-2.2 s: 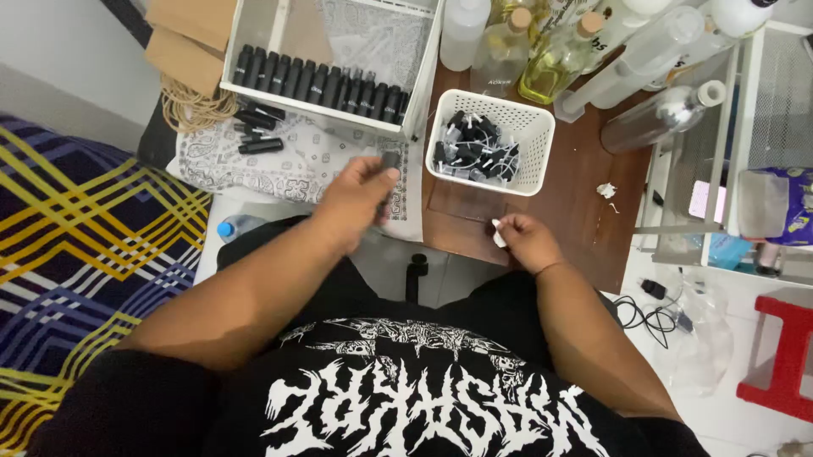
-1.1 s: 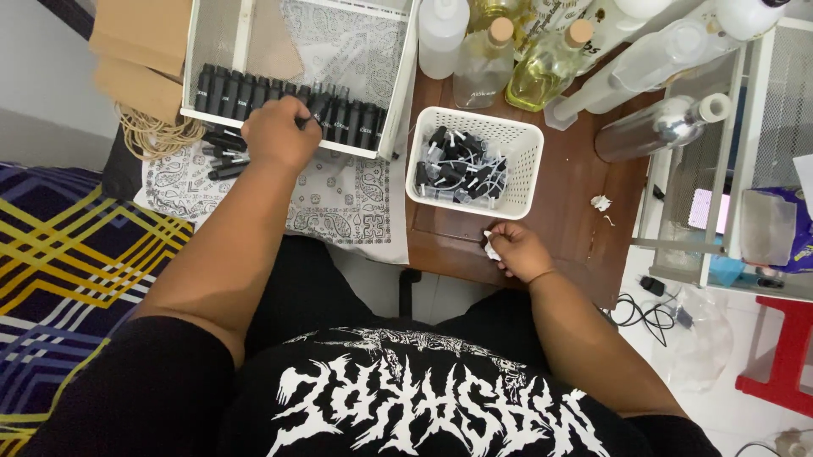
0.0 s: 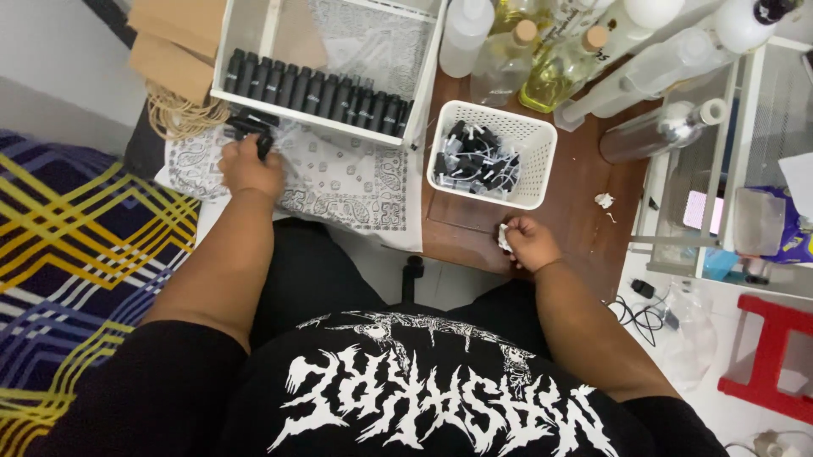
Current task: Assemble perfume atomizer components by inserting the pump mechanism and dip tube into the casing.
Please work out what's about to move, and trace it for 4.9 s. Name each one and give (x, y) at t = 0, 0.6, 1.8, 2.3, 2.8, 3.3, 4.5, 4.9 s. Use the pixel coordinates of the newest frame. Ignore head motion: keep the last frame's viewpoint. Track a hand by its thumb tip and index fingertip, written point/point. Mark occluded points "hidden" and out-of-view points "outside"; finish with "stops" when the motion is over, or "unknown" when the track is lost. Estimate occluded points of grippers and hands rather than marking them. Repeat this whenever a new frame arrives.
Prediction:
small black perfume bottle: (263, 145) (352, 203) (478, 348) (477, 320) (476, 330) (466, 328) (477, 326) (486, 306)
crumpled white tissue: (504, 237) (507, 233) (508, 314) (475, 336) (462, 341) (491, 315) (501, 294) (492, 309)
left hand: (273, 154)/(258, 140) (345, 183)/(365, 166) (477, 306)/(485, 298) (466, 288)/(477, 287) (463, 281)/(478, 292) (471, 282)/(472, 296) (479, 278)/(478, 293) (478, 263)/(484, 284)
right hand: (507, 232)/(506, 233) (509, 227)/(508, 222) (514, 328)/(510, 319) (484, 351)/(474, 348) (467, 355)/(467, 354) (494, 328)/(490, 323) (501, 309)/(498, 304) (490, 321)/(489, 319)

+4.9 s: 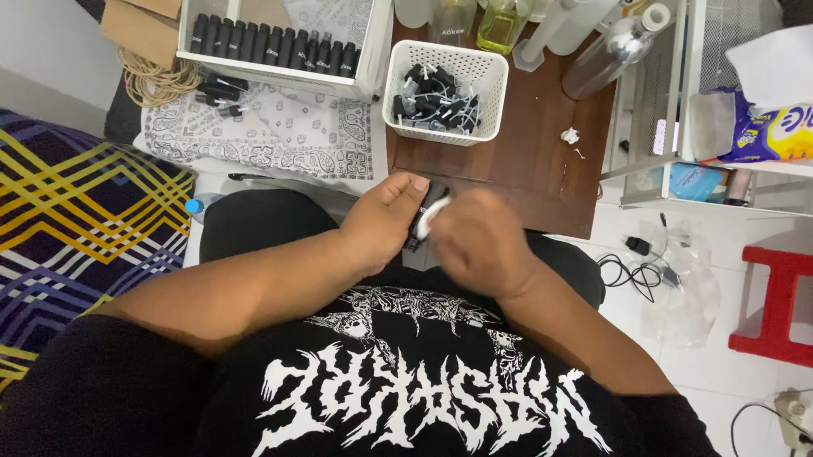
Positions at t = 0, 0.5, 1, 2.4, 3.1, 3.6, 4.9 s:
small black perfume bottle: (426, 213) (430, 203) (309, 48) (313, 54) stops
crumpled white tissue: (432, 216) (461, 185) (478, 216) (484, 206) (463, 196) (415, 235) (431, 250)
black atomizer pump head: (230, 112) (230, 112) hidden (247, 119) (342, 169) (397, 221) (417, 235)
thin clear dip tube: hidden hidden hidden hidden (395, 159) (439, 218) (468, 233)
left hand: (420, 178)/(427, 198) (434, 167)/(435, 159) (316, 83)/(305, 73) (257, 126)/(249, 118) (352, 165)/(362, 166) (404, 213)/(398, 227) (422, 232)/(412, 241)
right hand: (433, 229)/(429, 225) (460, 201)/(465, 200) (469, 201)/(468, 203) (486, 191)/(484, 191) (472, 184)/(469, 176) (412, 226)/(412, 203) (427, 235)/(423, 221)

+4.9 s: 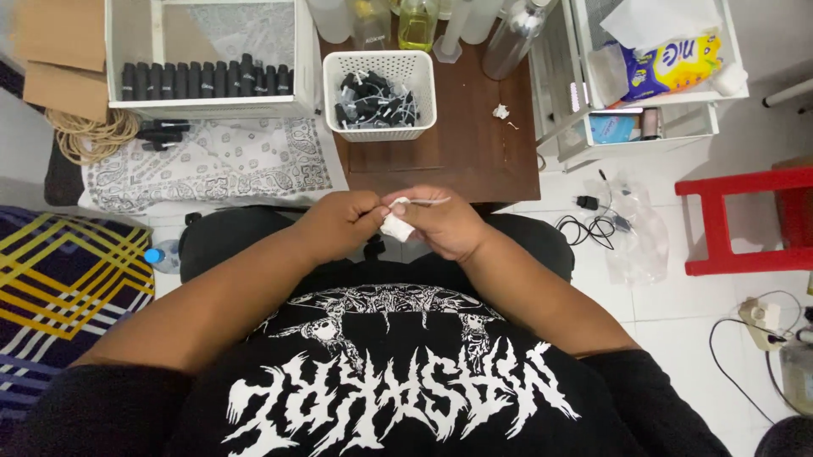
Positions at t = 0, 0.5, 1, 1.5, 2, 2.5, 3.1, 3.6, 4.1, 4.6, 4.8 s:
crumpled white tissue: (398, 223) (428, 204) (385, 221) (382, 183) (349, 189) (407, 108) (394, 97) (409, 91) (349, 172) (351, 186) (353, 191)
black atomizer pump head: (381, 211) (368, 207) (362, 233) (346, 224) (341, 207) (345, 208) (351, 191) stops
thin clear dip tube: (427, 201) (397, 196) (390, 192) (366, 197) (365, 158) hidden hidden hidden hidden hidden hidden
left hand: (386, 210)/(378, 222) (372, 202)/(373, 216) (367, 216)/(374, 221) (359, 209)/(360, 217) (352, 188)/(352, 192) (354, 193)/(355, 200) (349, 184)/(355, 171) (350, 188)/(353, 177) (349, 187)/(351, 182) stops
right hand: (390, 210)/(384, 199) (428, 186)/(420, 180) (382, 209)/(376, 199) (380, 168)/(376, 170) (341, 172)/(344, 176) (412, 78)/(412, 94) (383, 82)/(392, 90) (403, 93)/(408, 85) (344, 175)/(338, 163) (354, 169)/(347, 171) (348, 178)/(352, 175)

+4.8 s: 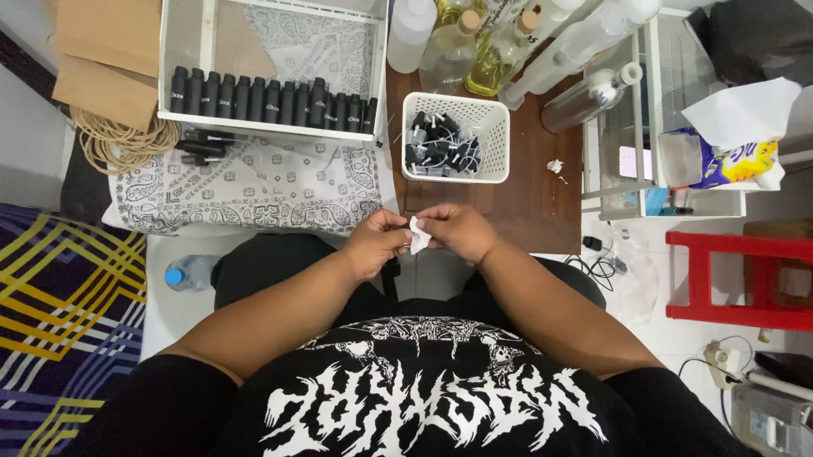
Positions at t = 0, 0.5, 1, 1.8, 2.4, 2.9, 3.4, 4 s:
crumpled white tissue: (418, 235) (419, 246) (424, 253) (455, 264) (484, 261) (501, 259) (484, 255) (503, 285)
black atomizer pump head: (405, 228) (406, 237) (403, 238) (459, 251) (498, 249) (520, 254) (498, 253) hidden
left hand: (413, 234)/(405, 221) (410, 226)/(406, 231) (416, 241)/(410, 233) (463, 249)/(437, 247) (500, 260)/(475, 245) (517, 261)/(498, 254) (511, 247)/(479, 253) (529, 263)/(492, 270)
right hand: (417, 224)/(416, 217) (413, 237)/(413, 233) (420, 237)/(416, 240) (451, 249)/(447, 250) (478, 243)/(478, 243) (494, 243)/(491, 244) (482, 251)/(475, 242) (490, 280)/(488, 279)

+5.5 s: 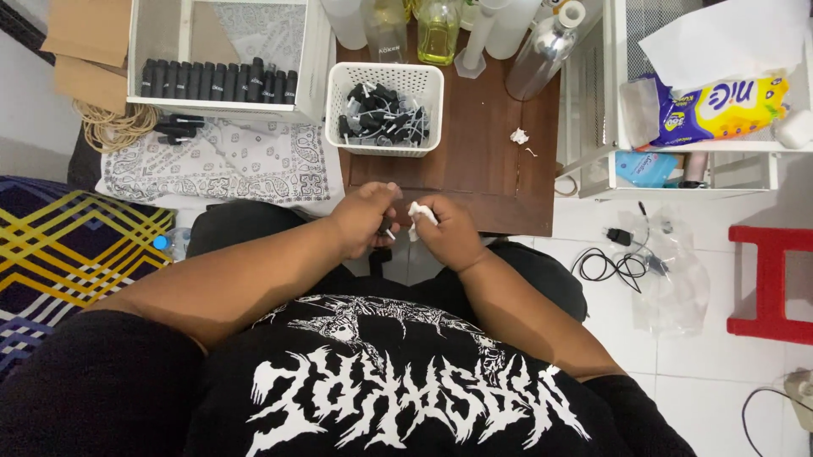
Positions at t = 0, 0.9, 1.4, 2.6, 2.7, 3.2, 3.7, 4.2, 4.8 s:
crumpled white tissue: (422, 215) (407, 223) (410, 217) (411, 222) (412, 222) (413, 214) (420, 215) (410, 211) (410, 212)
left hand: (395, 185)/(398, 195) (402, 199)/(401, 207) (404, 207)/(404, 211) (410, 213)/(406, 215) (411, 214)/(407, 217) (406, 204)/(406, 208) (411, 215)/(408, 218) (405, 195)/(404, 207) (402, 189)/(399, 202)
right hand: (417, 215)/(415, 211) (413, 217)/(401, 197) (410, 212)/(404, 201) (412, 213)/(409, 209) (413, 217)/(409, 212) (410, 214)/(406, 208) (419, 216)/(415, 207) (407, 214)/(404, 200) (406, 218)/(405, 198)

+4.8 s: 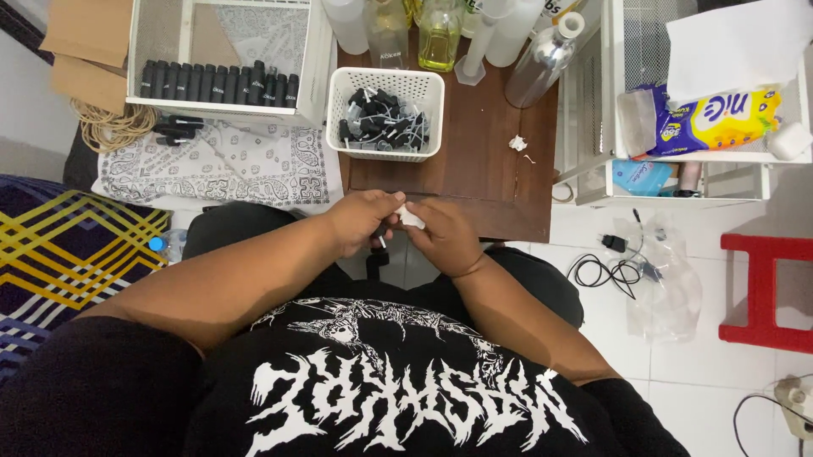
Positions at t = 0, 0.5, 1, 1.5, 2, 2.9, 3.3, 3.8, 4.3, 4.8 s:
crumpled white tissue: (410, 217) (409, 220) (413, 212) (412, 220) (414, 213) (417, 218) (407, 219) (397, 227) (393, 230) (385, 231)
left hand: (402, 194)/(399, 208) (404, 200)/(400, 210) (406, 201)/(403, 209) (405, 227)/(405, 215) (403, 208)/(401, 212) (402, 211)/(402, 211) (390, 196)/(390, 218) (387, 230)/(386, 223) (380, 230)/(380, 223) (369, 226)/(370, 230)
right hand: (406, 224)/(405, 203) (405, 220)/(400, 208) (417, 218)/(413, 207) (415, 219)/(411, 215) (417, 215)/(414, 208) (415, 217)/(413, 214) (408, 218)/(403, 216) (402, 228)/(397, 222) (395, 228)/(388, 228) (385, 228)/(380, 227)

